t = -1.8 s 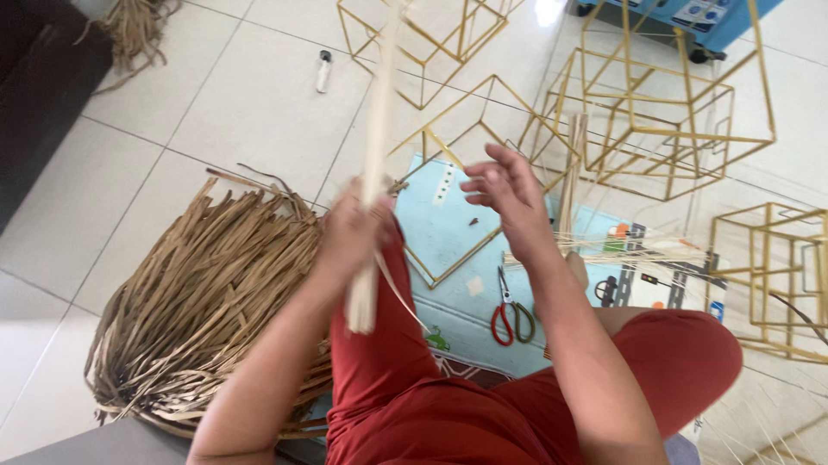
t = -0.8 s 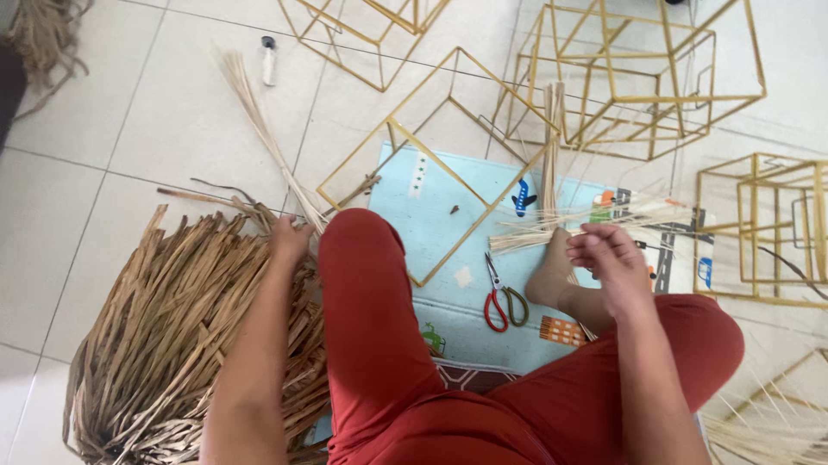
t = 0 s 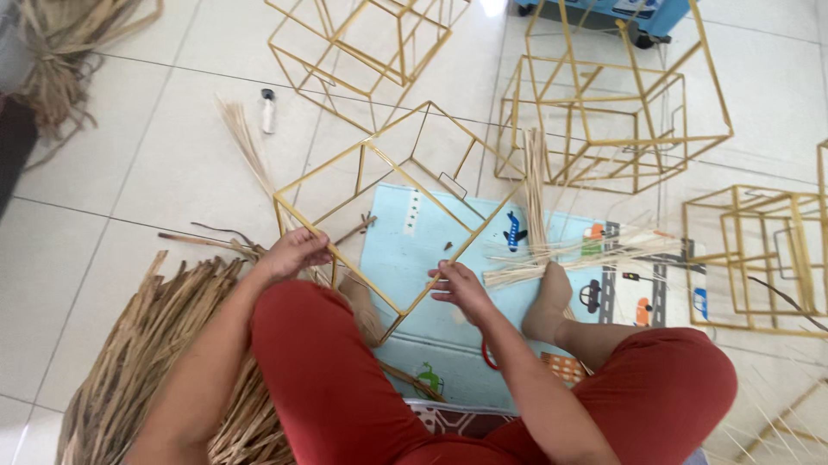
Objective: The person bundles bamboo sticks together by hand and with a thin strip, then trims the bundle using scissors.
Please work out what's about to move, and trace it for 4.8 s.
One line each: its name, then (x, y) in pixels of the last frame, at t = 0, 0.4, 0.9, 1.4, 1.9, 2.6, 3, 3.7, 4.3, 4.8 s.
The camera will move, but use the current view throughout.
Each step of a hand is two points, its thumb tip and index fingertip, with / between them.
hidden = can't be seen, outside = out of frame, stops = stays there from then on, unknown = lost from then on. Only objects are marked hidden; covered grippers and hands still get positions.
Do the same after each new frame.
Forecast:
gold wire box frame: (395, 213) (367, 168) (305, 24) outside outside (274, 11) (199, 56) (281, 48) stops
nested gold wire box frames: (362, 45) (362, 45) (362, 45) (362, 45) (362, 45) (373, 33) (336, 63) (338, 78) stops
gold wire box frame: (627, 71) (627, 71) (627, 71) (627, 71) (627, 71) (627, 71) (627, 71) (627, 71) (617, 72) (642, 45)
left hand: (325, 239)/(329, 242) (279, 225)/(289, 234) (154, 36)/(188, 40) outside outside (360, 138)/(356, 109) (298, 168)/(301, 166) (402, 281)/(411, 259) (400, 276)/(401, 260) (402, 279)/(401, 263)
right hand: (442, 266)/(441, 263) (429, 258)/(425, 240) (470, 246)/(466, 213) (514, 295)/(517, 270) (502, 293)/(506, 264) (509, 332)/(506, 322) (518, 305)/(521, 283) (571, 152)/(586, 124) (577, 104)/(578, 109) (654, 43)/(635, 36)

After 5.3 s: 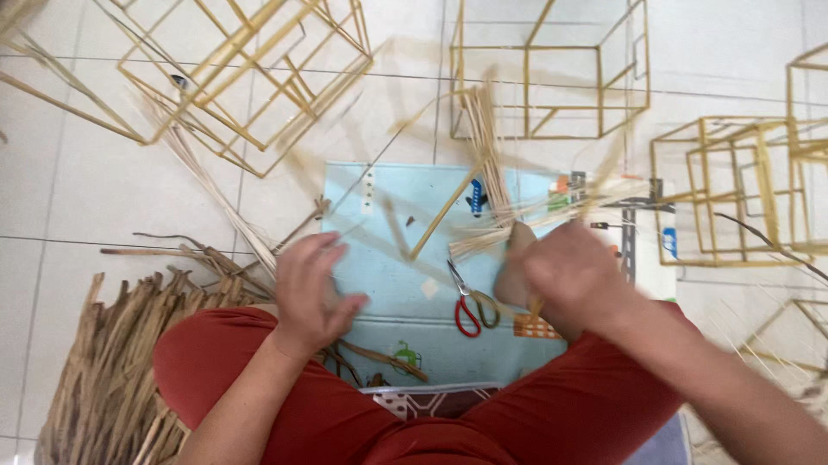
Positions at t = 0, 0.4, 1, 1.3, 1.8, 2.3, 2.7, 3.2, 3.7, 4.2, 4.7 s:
bamboo stick bundle: (543, 220) (543, 220) (553, 211) (554, 205) (623, 202) (524, 318) (407, 298) (411, 352) (400, 389) (359, 390) (388, 331)
gold wire box frame: (466, 181) (385, 267) (371, 270) (372, 266) (430, 285) (441, 342) stops
left hand: (356, 279)/(333, 240) (382, 330)/(378, 323) (354, 363)/(344, 353) (365, 354)/(358, 339) (504, 334)/(489, 331) (385, 267)/(418, 259) (226, 291)/(255, 288) (363, 285)/(388, 292) (396, 303)/(410, 302) (320, 298)/(343, 293) (317, 310)/(278, 286)
right hand: (537, 268)/(536, 272) (504, 302)/(490, 294) (487, 241)/(483, 235) (489, 232)/(487, 230) (531, 185)/(546, 178) (441, 286)/(432, 267) (507, 265)/(511, 264) (439, 320)/(415, 267) (326, 350)/(366, 313) (389, 347)/(374, 291) (408, 328)/(398, 336)

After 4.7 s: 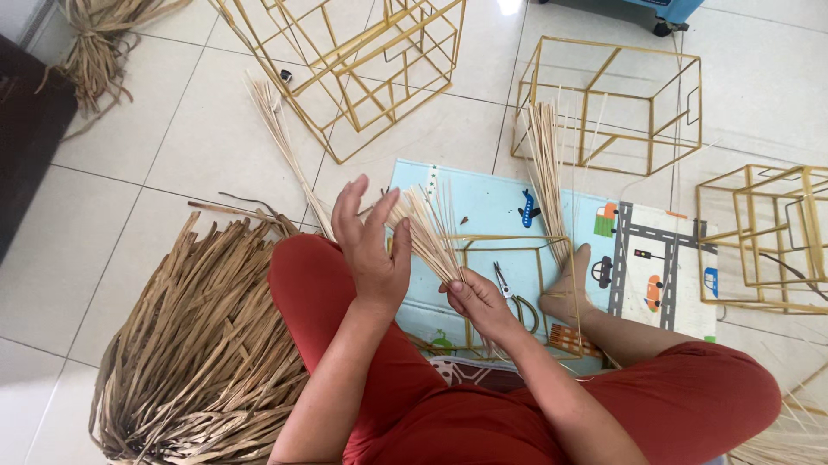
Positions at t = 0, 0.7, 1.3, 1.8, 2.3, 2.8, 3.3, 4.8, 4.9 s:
bamboo stick bundle: (446, 265) (457, 273) (452, 275) (451, 276) (449, 276) (448, 276) (446, 273) (432, 280) (425, 266)
left hand: (404, 219)/(385, 188) (420, 230)/(416, 222) (428, 235)/(426, 223) (420, 231)/(413, 229) (405, 214)/(399, 212) (410, 229)/(389, 191) (402, 216)/(399, 190) (405, 221)/(422, 241) (384, 195)/(402, 215)
right hand: (455, 282)/(443, 295) (465, 283)/(445, 299) (461, 287)/(442, 305) (459, 290)/(440, 307) (459, 288)/(440, 307) (459, 286)/(439, 303) (456, 286)/(437, 299) (403, 170)/(389, 159) (402, 191)/(390, 171)

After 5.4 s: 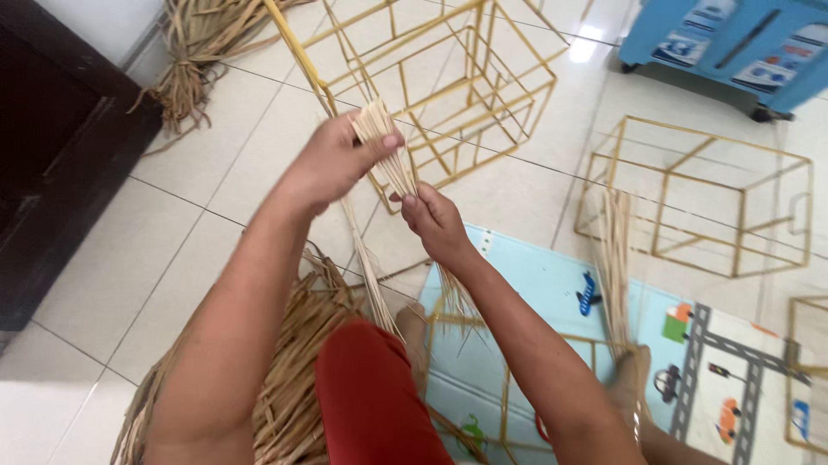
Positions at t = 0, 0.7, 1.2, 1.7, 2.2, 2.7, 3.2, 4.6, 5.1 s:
bamboo stick bundle: (414, 207) (392, 153) (385, 143) (386, 131) (386, 128) (394, 134) (367, 105) (344, 248) (425, 313)
left hand: (396, 135)/(393, 136) (372, 69)/(367, 63) (372, 69)/(365, 67) (374, 63)/(368, 63) (374, 59)/(369, 67) (356, 58)/(326, 31) (368, 68)/(357, 67) (331, 247)/(338, 251) (453, 327)/(452, 309)
right hand: (406, 197)/(393, 202) (382, 138)/(369, 147) (381, 142)/(370, 142) (393, 184)/(393, 188) (388, 179)/(388, 185) (384, 172)/(388, 181) (349, 101)/(352, 120) (482, 290)/(500, 286) (564, 341)/(578, 341)

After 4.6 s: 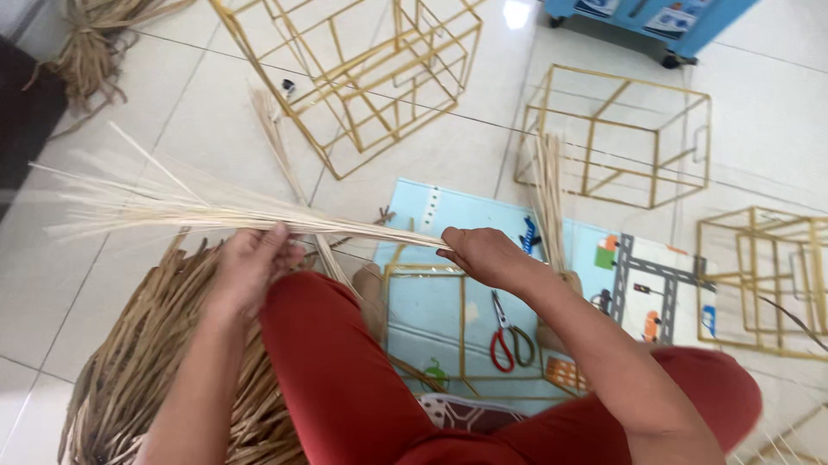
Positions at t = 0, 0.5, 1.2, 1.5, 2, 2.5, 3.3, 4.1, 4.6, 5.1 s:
bamboo stick bundle: (298, 222) (385, 280) (394, 271) (439, 294) (466, 316) (436, 317) (390, 299) (469, 333) (407, 343) (390, 391)
left hand: (284, 222)/(292, 227) (414, 290)/(411, 274) (385, 292)/(387, 302) (428, 323)/(436, 336) (447, 364)/(444, 362) (433, 337)/(426, 350) (402, 299)/(408, 310) (455, 349)/(460, 323) (435, 336)/(438, 322) (434, 399)/(452, 367)
right hand: (439, 253)/(456, 248) (517, 292)/(529, 292) (615, 242)/(639, 213) (492, 310)/(486, 294) (465, 311)/(457, 319) (447, 355)/(438, 352) (439, 379)/(434, 373) (476, 333)/(467, 328) (468, 360)/(465, 351) (457, 366)/(457, 363)

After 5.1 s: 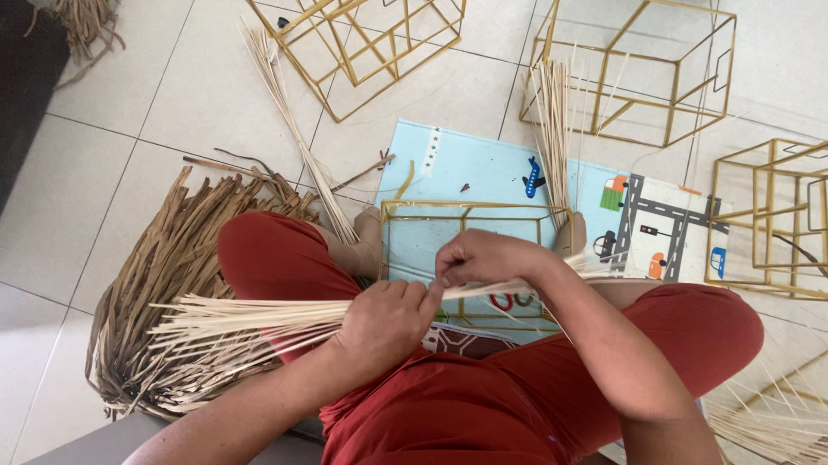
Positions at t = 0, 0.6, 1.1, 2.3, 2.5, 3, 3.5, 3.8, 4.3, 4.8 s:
bamboo stick bundle: (375, 307) (417, 256) (421, 263) (498, 140) (534, 100) (515, 152) (492, 158) (574, 92) (547, 68) (482, 142)
left hand: (417, 312)/(434, 282) (406, 262)/(421, 257) (413, 271)/(422, 264) (482, 103)/(478, 109) (491, 123)/(485, 126) (490, 88)/(485, 87) (491, 76)/(488, 84) (503, 100)/(499, 105) (495, 109)/(487, 106) (487, 117)/(483, 106)
right hand: (442, 285)/(443, 284) (448, 274)/(447, 269) (436, 292)/(441, 292) (498, 136)/(488, 96) (504, 121)/(490, 110) (557, 84)/(515, 78) (522, 107)/(528, 69) (501, 124)/(494, 104) (560, 94)/(535, 81) (490, 169)/(467, 168)

